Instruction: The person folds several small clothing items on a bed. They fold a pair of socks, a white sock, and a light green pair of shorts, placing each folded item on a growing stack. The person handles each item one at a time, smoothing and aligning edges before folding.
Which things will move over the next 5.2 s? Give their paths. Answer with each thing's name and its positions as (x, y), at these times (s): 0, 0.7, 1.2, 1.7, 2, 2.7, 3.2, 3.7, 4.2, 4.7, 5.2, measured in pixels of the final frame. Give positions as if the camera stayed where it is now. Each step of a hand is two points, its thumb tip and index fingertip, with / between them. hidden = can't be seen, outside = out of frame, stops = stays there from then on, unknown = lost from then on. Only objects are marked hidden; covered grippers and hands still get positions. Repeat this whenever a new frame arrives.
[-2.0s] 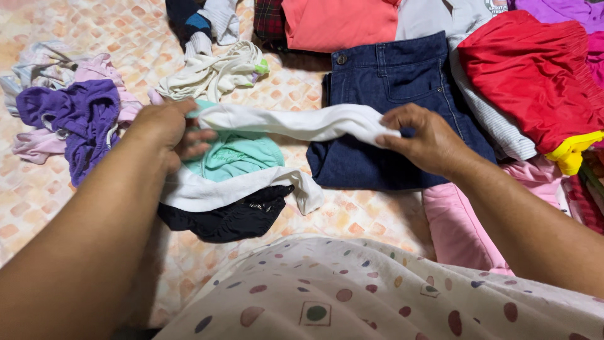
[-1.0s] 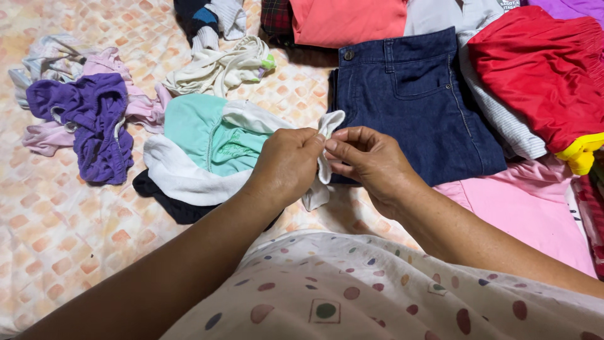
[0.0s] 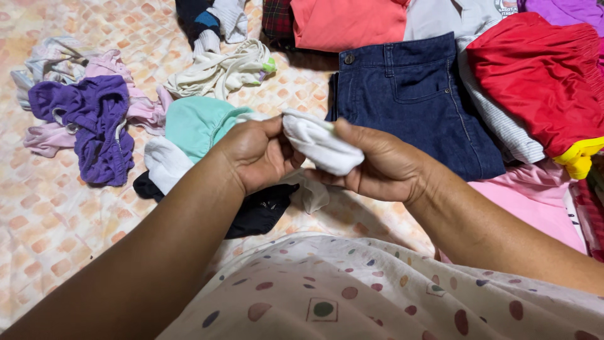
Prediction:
white sock with green mark: (316, 144) (303, 146) (311, 145) (319, 149) (305, 146) (317, 146) (315, 141) (325, 137) (320, 127) (319, 59) (345, 105)
plain white sock: (172, 165) (172, 165) (172, 165) (172, 165) (172, 165) (172, 165) (172, 165) (172, 165) (172, 165) (172, 165) (249, 180)
left hand: (285, 112)/(307, 117) (281, 132)/(286, 124) (296, 141)/(297, 135) (309, 153)/(310, 138) (284, 131)/(292, 124) (295, 128)/(312, 120) (294, 132)/(305, 124) (308, 130)/(318, 123) (273, 91)/(286, 103) (186, 27)/(196, 34) (253, 191)/(249, 172)
right hand: (338, 128)/(312, 138) (311, 136)/(307, 141) (327, 124)/(311, 130) (333, 132)/(322, 133) (316, 143)/(310, 142) (327, 146)/(321, 140) (325, 139)/(321, 132) (346, 127)/(310, 124) (341, 118)/(319, 120) (438, 76)/(436, 70) (407, 124)/(397, 116)

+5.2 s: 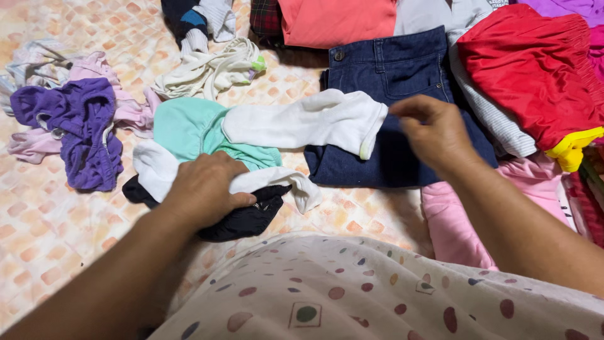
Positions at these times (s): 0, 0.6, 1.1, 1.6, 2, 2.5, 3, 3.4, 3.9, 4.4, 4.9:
white sock with green mark: (307, 123) (307, 123) (307, 123) (307, 123) (307, 123) (307, 123) (307, 123) (307, 123) (307, 123) (323, 118) (345, 119)
plain white sock: (241, 182) (278, 139) (270, 147) (288, 141) (310, 172) (293, 154) (314, 167) (303, 172) (321, 161) (265, 136) (232, 131)
left hand: (247, 193)/(241, 173) (277, 158)/(279, 137) (251, 95)/(281, 98) (255, 99)/(280, 109) (273, 110)/(290, 113) (247, 57)/(253, 34) (293, 120)/(306, 112) (288, 122)/(298, 127) (301, 174)/(325, 152) (265, 125)/(269, 119) (228, 121)/(233, 118)
right hand: (400, 121)/(390, 113) (340, 102)/(327, 115) (302, 129)/(295, 129) (314, 102)/(304, 113) (303, 132)/(286, 140) (317, 153)/(291, 171) (319, 130)/(298, 130) (306, 162)/(294, 154) (335, 136)/(307, 146) (362, 123)/(378, 100) (413, 109)/(413, 102)

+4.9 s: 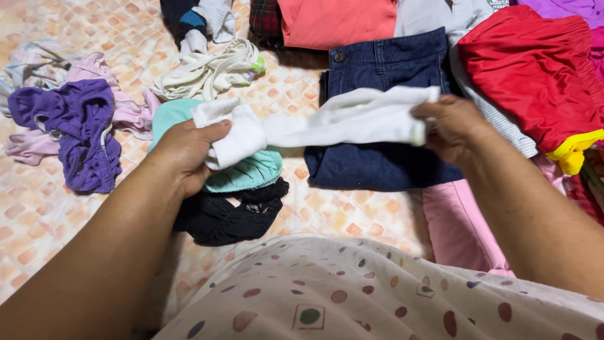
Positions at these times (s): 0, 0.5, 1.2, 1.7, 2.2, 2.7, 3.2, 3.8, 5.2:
white sock with green mark: (344, 121) (324, 135) (341, 126) (317, 134) (321, 131) (318, 143) (324, 103) (319, 160) outside
plain white sock: (231, 134) (253, 143) (322, 137) (303, 149) (309, 154) (316, 163) (311, 112) (310, 150) outside
left hand: (226, 123)/(231, 119) (250, 132)/(253, 129) (329, 115)/(331, 104) (307, 138)/(307, 119) (308, 130)/(318, 114) (315, 136)/(309, 128) (298, 86)/(309, 69) (321, 119)/(321, 102) outside
right hand: (412, 111)/(412, 104) (339, 117)/(344, 103) (334, 124)/(328, 119) (326, 122)/(326, 121) (328, 133)/(319, 128) (319, 132)/(315, 132) (340, 139)/(336, 127) (325, 132)/(296, 142) (333, 138)/(331, 128)

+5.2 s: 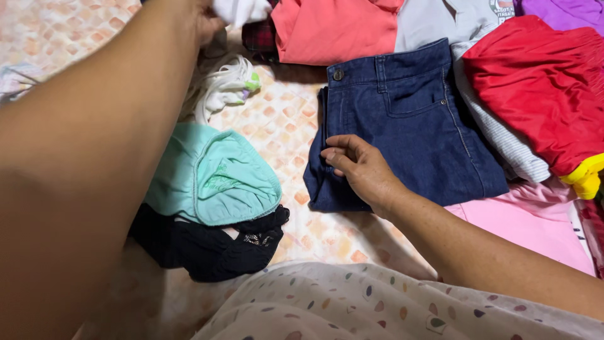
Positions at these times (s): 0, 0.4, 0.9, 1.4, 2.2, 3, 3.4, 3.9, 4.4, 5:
white sock with green mark: (243, 9) (237, 19) (228, 35) stops
plain white sock: (236, 9) (231, 19) (224, 33) stops
light green shorts: (217, 175) (217, 175) (214, 181) (234, 165) (230, 136) (277, 129) (274, 161) (265, 172) (286, 189) (212, 141)
left hand: (244, 4)/(243, 2) (223, 99)/(213, 81) (183, 135)/(188, 141) (207, 104)/(228, 112) (127, 77)/(173, 79) (194, 59)/(206, 73) (274, 81)/(269, 107) (274, 113)/(263, 119) (223, 153)/(219, 132) (102, 68)/(113, 63)
right hand: (330, 155)/(327, 146) (330, 157)/(326, 142) (313, 158)/(310, 143) (274, 168)/(287, 124) (341, 176)/(336, 188) (340, 84)/(338, 92) (290, 90)/(279, 79) (303, 145)/(293, 134) (365, 156)/(370, 159) (323, 154)/(315, 152)

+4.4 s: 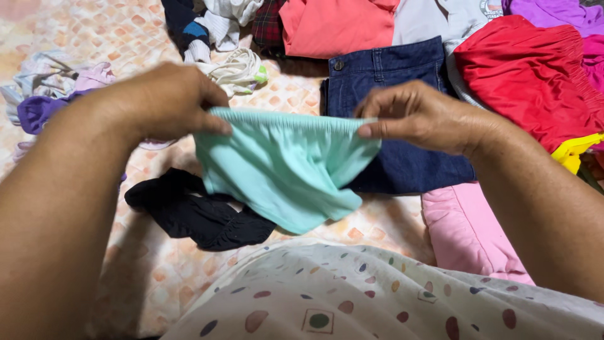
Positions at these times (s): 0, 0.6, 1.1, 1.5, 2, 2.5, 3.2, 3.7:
light green shorts: (288, 165) (215, 113) (275, 161) (268, 154) (290, 90) (337, 41) (345, 133) (353, 132)
left hand: (226, 132)/(222, 112) (108, 46)/(120, 43) (289, 95)/(301, 83) (226, 161)/(215, 159) (273, 111)/(274, 82) (208, 38)/(238, 18) (286, 202)/(295, 180) (331, 202)/(331, 174)
right hand: (366, 134)/(370, 138) (324, 125)/(316, 123) (336, 178)/(337, 191) (317, 150)/(307, 165) outside/(351, 1) outside/(533, 24) (425, 138)/(437, 126) (421, 143)/(437, 132)

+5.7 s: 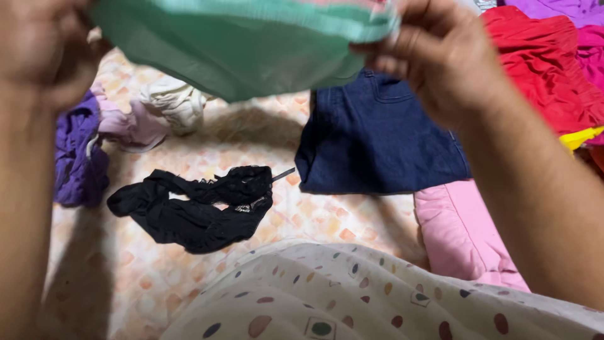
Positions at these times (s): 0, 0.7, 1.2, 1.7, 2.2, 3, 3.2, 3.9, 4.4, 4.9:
light green shorts: (241, 42) (240, 159) (246, 159) (250, 160) (183, 76) (225, 151) (232, 148) (238, 154) (236, 158) (229, 156)
right hand: (389, 43)/(379, 28) (329, 165)/(316, 167) (283, 126)/(278, 112) (253, 94)/(254, 93) (288, 49)/(281, 35) (298, 195)/(289, 183) (298, 197)/(290, 183) (305, 198)/(294, 188) (298, 195)/(288, 186) (278, 169)/(268, 164)

